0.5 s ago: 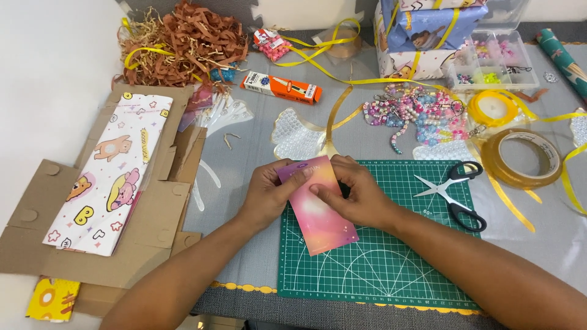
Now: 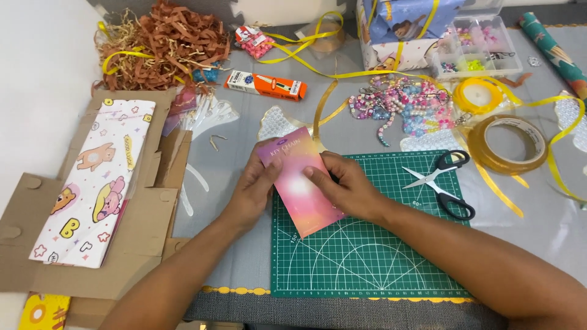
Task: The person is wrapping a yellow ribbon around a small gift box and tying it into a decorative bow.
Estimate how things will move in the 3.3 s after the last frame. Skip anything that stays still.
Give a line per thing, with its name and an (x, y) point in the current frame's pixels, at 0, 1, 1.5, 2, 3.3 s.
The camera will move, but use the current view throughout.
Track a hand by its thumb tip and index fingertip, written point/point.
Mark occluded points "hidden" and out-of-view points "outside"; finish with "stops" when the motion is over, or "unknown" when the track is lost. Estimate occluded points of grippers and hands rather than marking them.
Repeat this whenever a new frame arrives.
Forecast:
pastel beaded keychain: (362, 105) (362, 105) (362, 105) (370, 117) (293, 183)
left hand: (281, 157)/(291, 148) (291, 167)/(299, 161) (291, 167)/(300, 160) (291, 168)/(300, 159) (299, 178)/(301, 166)
right hand: (308, 172)/(314, 188) (384, 106)/(383, 96) (409, 93)/(400, 99) (383, 123)/(395, 123) (318, 168)/(314, 151)

